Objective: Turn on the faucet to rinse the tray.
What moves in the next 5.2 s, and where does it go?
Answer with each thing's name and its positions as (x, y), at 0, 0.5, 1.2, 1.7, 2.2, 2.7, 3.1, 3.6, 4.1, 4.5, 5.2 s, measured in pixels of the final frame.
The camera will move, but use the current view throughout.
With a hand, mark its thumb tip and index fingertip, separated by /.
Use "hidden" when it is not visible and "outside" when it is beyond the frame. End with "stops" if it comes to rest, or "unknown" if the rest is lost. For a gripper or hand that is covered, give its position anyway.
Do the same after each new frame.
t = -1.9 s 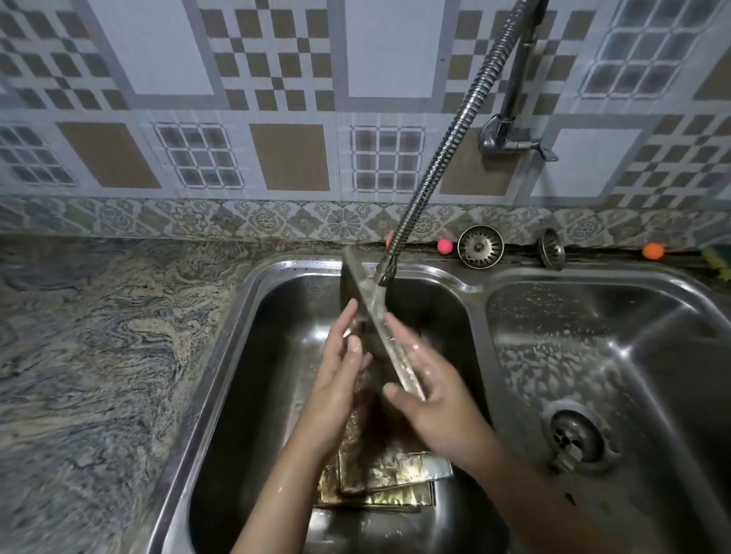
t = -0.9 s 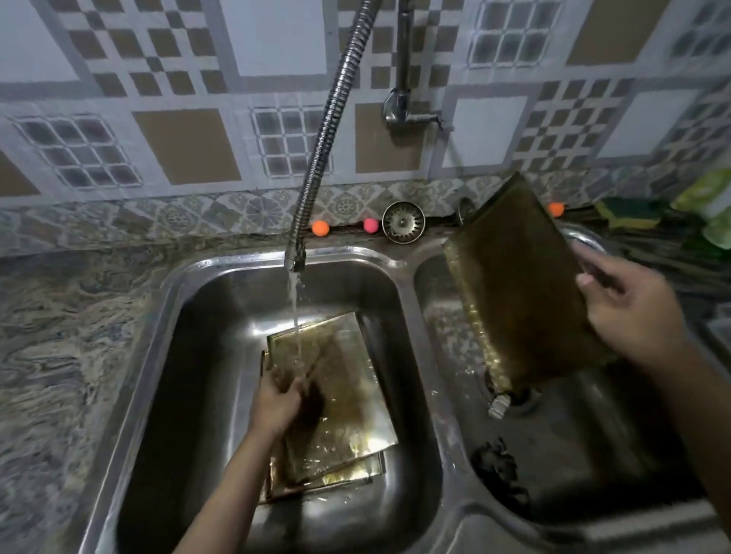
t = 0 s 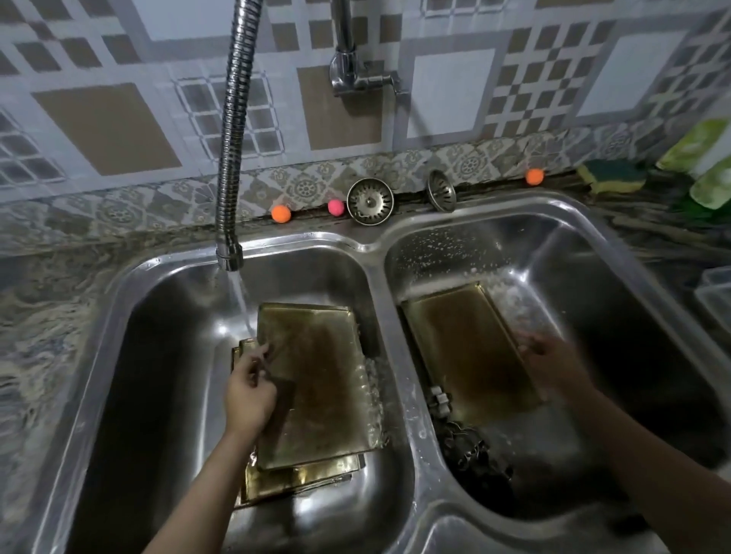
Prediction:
metal baking tray: (314, 383) (282, 364) (270, 364) (253, 370) (254, 375) (231, 370) (240, 351) (248, 381) (270, 389) (268, 392) (192, 387)
left hand: (266, 379)/(274, 350) (223, 356)/(219, 329) (200, 376)/(191, 344) (194, 369)/(179, 336) (187, 367)/(169, 335) (164, 382)/(149, 350) (221, 338)/(216, 304) (196, 352)/(183, 313) (224, 357)/(204, 321) (220, 368)/(201, 322) (138, 375)/(112, 334)
right hand: (528, 345)/(512, 336) (295, 377)/(285, 334) (207, 407)/(186, 352) (245, 337)/(239, 293) (206, 345)/(215, 290) (306, 357)/(274, 325) (278, 383)/(250, 343) (264, 314)/(281, 267) (252, 307)/(261, 264) (256, 307)/(269, 265) (243, 379)/(231, 326)

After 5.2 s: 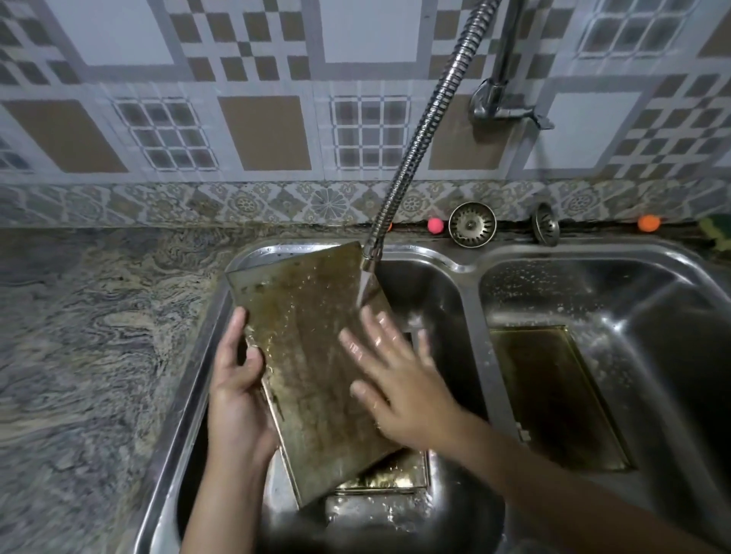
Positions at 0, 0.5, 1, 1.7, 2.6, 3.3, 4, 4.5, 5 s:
metal baking tray: (323, 371) (361, 385) (542, 327) (544, 353) (557, 396) stops
metal baking tray: (388, 472) (388, 472) (378, 429) (371, 410) (378, 404) (396, 396) (383, 386) (388, 373) (354, 374)
left hand: (268, 350)/(255, 310) (296, 360)/(285, 320) (360, 349)/(355, 331) (330, 400)/(329, 400) (346, 367)/(352, 341) (320, 372)/(325, 340) (316, 358)/(309, 330) (315, 359)/(308, 330) (280, 364)/(274, 334)
right hand: (356, 374)/(349, 322) (418, 370)/(417, 322) (623, 321)/(610, 261) (551, 402)/(537, 361) (408, 406)/(405, 365) (365, 329)/(375, 287) (368, 327)/(379, 287) (322, 372)/(313, 324) (405, 363)/(383, 332)

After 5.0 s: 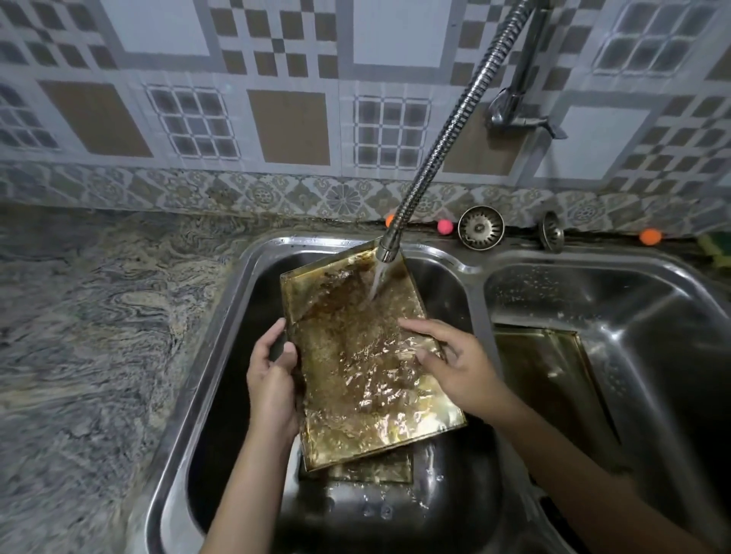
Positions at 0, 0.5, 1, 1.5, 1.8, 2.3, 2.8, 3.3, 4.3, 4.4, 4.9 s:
metal baking tray: (368, 356) (374, 332) (386, 371) (386, 367) (370, 336) (406, 377) (376, 346) (408, 345) (546, 358) (543, 375) (565, 384)
metal baking tray: (365, 468) (365, 468) (365, 468) (365, 468) (365, 468) (365, 468) (365, 468) (365, 468) (374, 403) (376, 405) (387, 396)
left hand: (293, 347)/(289, 318) (369, 319)/(373, 290) (326, 342)/(316, 306) (319, 341)/(308, 306) (301, 326)/(287, 291) (342, 351)/(333, 315) (315, 332)/(298, 297) (317, 334)/(310, 299) (312, 411)/(319, 392) (314, 409)/(320, 387) (331, 377)/(340, 357)
right hand: (414, 352)/(395, 320) (381, 383)/(379, 370) (387, 340)/(395, 297) (386, 316)/(398, 277) (348, 385)/(339, 332) (387, 329)/(381, 289) (406, 308)/(419, 267) (453, 335)/(446, 299) (538, 390)/(527, 359) (521, 402)/(510, 371) (507, 346)/(507, 318)

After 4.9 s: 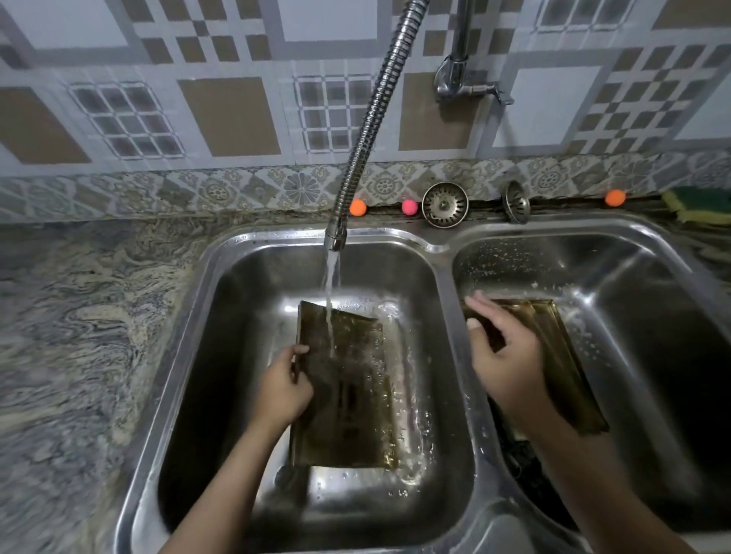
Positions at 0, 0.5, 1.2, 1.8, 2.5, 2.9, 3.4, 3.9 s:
metal baking tray: (343, 388) (345, 379) (320, 338) (324, 326) (320, 334) (280, 340) (331, 374) (306, 312)
left hand: (304, 372)/(311, 351) (297, 363)/(299, 337) (278, 339)/(274, 312) (277, 335)/(270, 308) (278, 346)/(275, 324) (315, 317)/(305, 285) (302, 321)/(279, 287) (275, 287)/(253, 247)
right hand: (470, 324)/(468, 296) (346, 326)/(369, 291) (334, 311)/(330, 274) (300, 363)/(279, 319) (378, 314)/(360, 290) (330, 394)/(310, 369) (301, 309)/(304, 262) (283, 355)/(278, 297)

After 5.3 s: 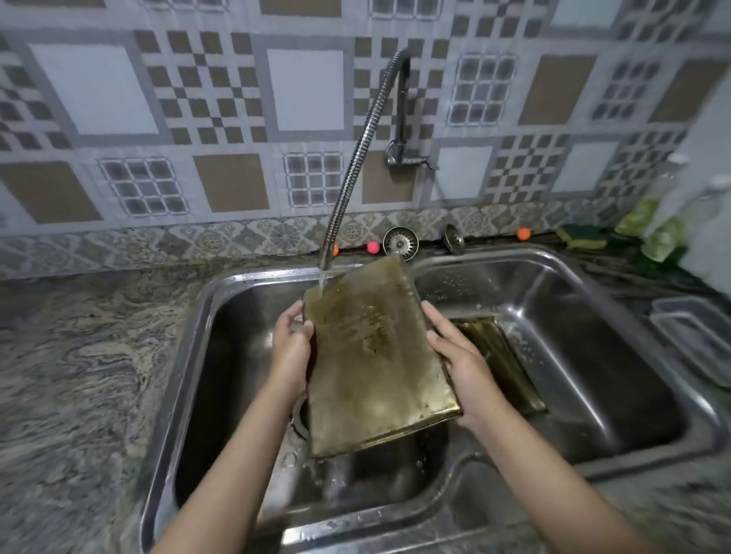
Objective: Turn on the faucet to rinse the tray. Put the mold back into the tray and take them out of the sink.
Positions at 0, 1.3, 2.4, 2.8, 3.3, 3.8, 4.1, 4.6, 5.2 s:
metal baking tray: (375, 356) (493, 363) (505, 358) stops
chrome faucet handle: (432, 166) (432, 166) (431, 162) (427, 147) (422, 150) stops
left hand: (308, 323)/(305, 301) (456, 356)/(427, 329) (348, 211)/(353, 180) (352, 208)/(354, 177) (415, 268)/(412, 253) (517, 446)/(500, 433) (497, 410)/(480, 384) (474, 409)/(452, 375) (472, 440)/(463, 434)
right hand: (425, 334)/(418, 303) (444, 377)/(438, 348) (435, 172)/(432, 168) (431, 126)/(427, 129) (465, 279)/(463, 275) (534, 464)/(515, 428) (511, 441)/(525, 434) (520, 456)/(502, 431) (530, 463)/(496, 433)

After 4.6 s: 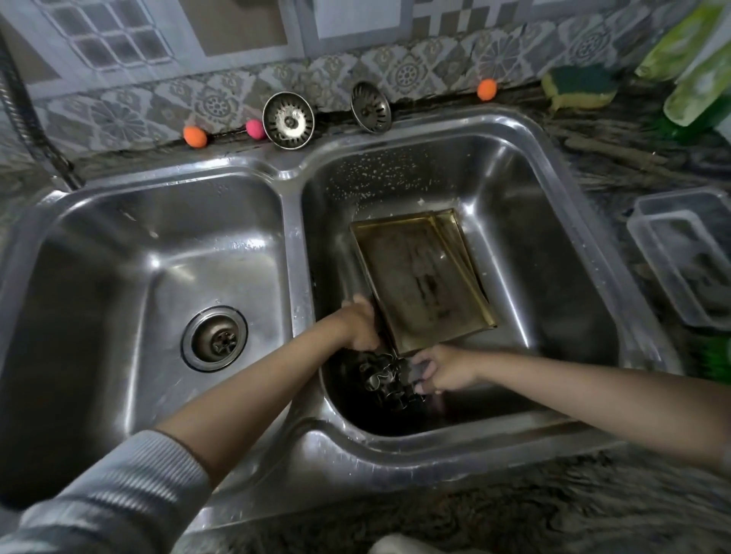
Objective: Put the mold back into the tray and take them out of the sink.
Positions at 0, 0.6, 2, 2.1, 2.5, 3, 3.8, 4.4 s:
metal baking tray: (419, 281) (419, 281) (419, 281) (419, 281) (419, 281) (412, 279) (431, 274) (459, 187)
bunch of metal cookie molds: (391, 379) (394, 384) (401, 386) (402, 384) (426, 295) (427, 310) (441, 296) (463, 239)
left hand: (370, 342)/(359, 299) (362, 376)/(364, 363) (384, 405)/(391, 383) (387, 404)/(396, 375) (408, 315)/(421, 275) (394, 301)/(364, 253) (459, 305)/(383, 260) (465, 260)/(447, 208)
right hand: (417, 390)/(413, 357) (423, 400)/(401, 361) (420, 420)/(392, 376) (425, 415)/(393, 368) (443, 324)/(415, 277) (452, 339)/(443, 277) (449, 322)/(470, 266) (466, 271)/(476, 209)

